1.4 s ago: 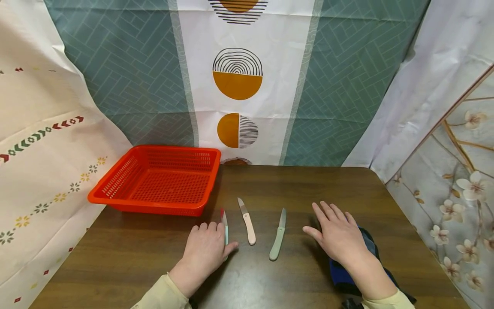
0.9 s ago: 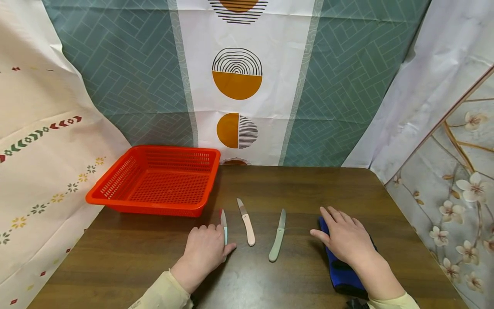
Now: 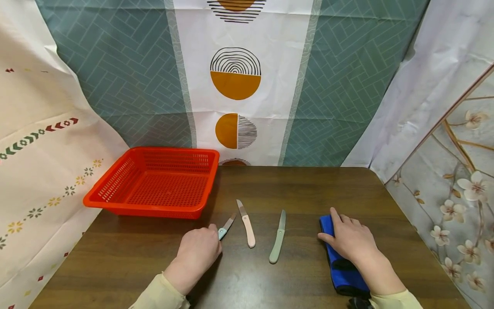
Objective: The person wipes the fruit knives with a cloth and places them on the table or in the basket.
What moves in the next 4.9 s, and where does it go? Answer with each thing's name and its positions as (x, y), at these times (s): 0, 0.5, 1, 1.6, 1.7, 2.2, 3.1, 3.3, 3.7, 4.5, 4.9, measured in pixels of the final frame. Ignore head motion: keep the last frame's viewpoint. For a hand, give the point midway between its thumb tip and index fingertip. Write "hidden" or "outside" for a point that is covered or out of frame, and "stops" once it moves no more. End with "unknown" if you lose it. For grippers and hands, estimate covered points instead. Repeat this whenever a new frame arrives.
light blue fruit knife: (222, 233) (221, 227) (234, 212) (239, 203) (239, 202) (239, 204) (241, 206) stops
blue cloth: (345, 259) (342, 256) (336, 253) (315, 231) (310, 229) (288, 221) (276, 229) (274, 230) (273, 232) (276, 230) (283, 226)
left hand: (209, 241) (209, 233) (221, 218) (228, 210) (228, 210) (228, 212) (232, 213) stops
right hand: (324, 221) (331, 224) (329, 227) (312, 206) (307, 205) (285, 198) (257, 206) (255, 208) (255, 209) (267, 200) (276, 194)

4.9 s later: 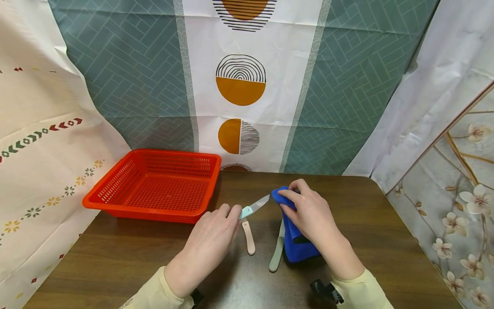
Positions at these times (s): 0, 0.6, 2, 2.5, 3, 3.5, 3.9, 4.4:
blue cloth: (296, 230) (288, 233) (286, 233) (294, 226) (292, 226) (280, 235) (279, 237) (285, 232)
right hand: (278, 200) (266, 207) (263, 207) (277, 197) (274, 197) (258, 211) (257, 212) (263, 207)

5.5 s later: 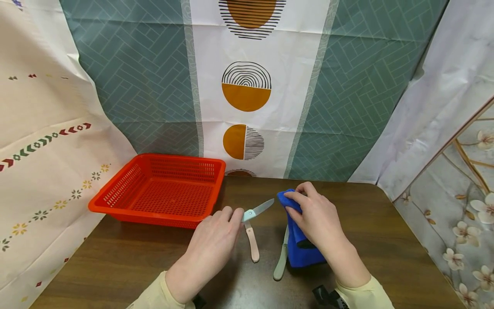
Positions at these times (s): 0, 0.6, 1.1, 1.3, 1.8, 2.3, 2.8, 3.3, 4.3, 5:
blue cloth: (301, 233) (301, 228) (301, 228) (301, 228) (298, 229) (289, 235) (280, 242) (280, 245) (286, 241) (294, 235)
right hand: (284, 202) (286, 198) (286, 198) (285, 198) (282, 200) (270, 207) (259, 216) (259, 217) (266, 212) (277, 206)

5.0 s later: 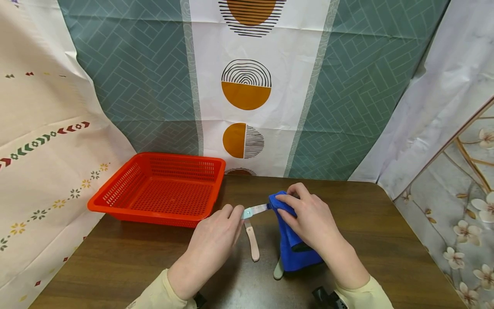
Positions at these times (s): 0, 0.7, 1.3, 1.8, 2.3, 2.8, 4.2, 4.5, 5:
blue cloth: (294, 234) (297, 233) (284, 244) (283, 244) (287, 241) (291, 237) (287, 238) (283, 242) (283, 243)
right hand: (277, 205) (279, 203) (262, 217) (261, 217) (266, 213) (271, 210) (268, 210) (262, 216) (262, 216)

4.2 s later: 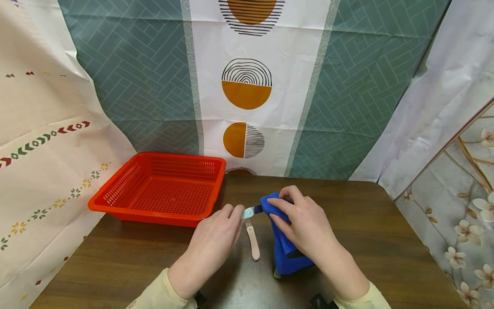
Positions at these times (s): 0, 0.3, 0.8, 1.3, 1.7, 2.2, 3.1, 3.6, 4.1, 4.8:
light blue fruit knife: (247, 214) (249, 215) (250, 215) (250, 214) (248, 214) (247, 213) (247, 213) (239, 208) (222, 198) (187, 186)
blue cloth: (288, 238) (284, 241) (284, 243) (288, 240) (291, 238) (296, 234) (309, 230) (309, 228) (304, 228) (301, 230)
left hand: (239, 219) (239, 221) (240, 222) (240, 221) (240, 220) (238, 218) (239, 220) (228, 217) (212, 206) (177, 195)
right hand: (268, 210) (263, 215) (262, 216) (267, 213) (271, 211) (278, 206) (292, 198) (292, 197) (286, 198) (282, 202)

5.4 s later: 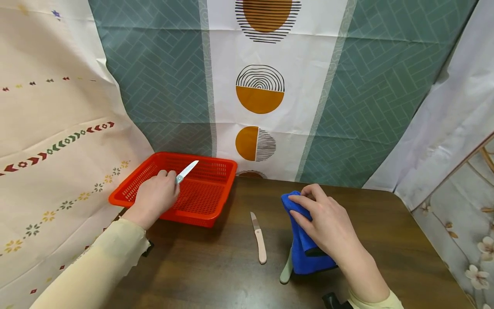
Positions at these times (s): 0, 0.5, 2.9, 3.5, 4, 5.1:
light blue fruit knife: (179, 179) (173, 180) hidden hidden hidden (164, 195)
blue cloth: (308, 237) (307, 237) (311, 238) (318, 244) stops
right hand: (289, 206) (288, 208) (292, 208) (299, 213) (302, 214) (300, 217)

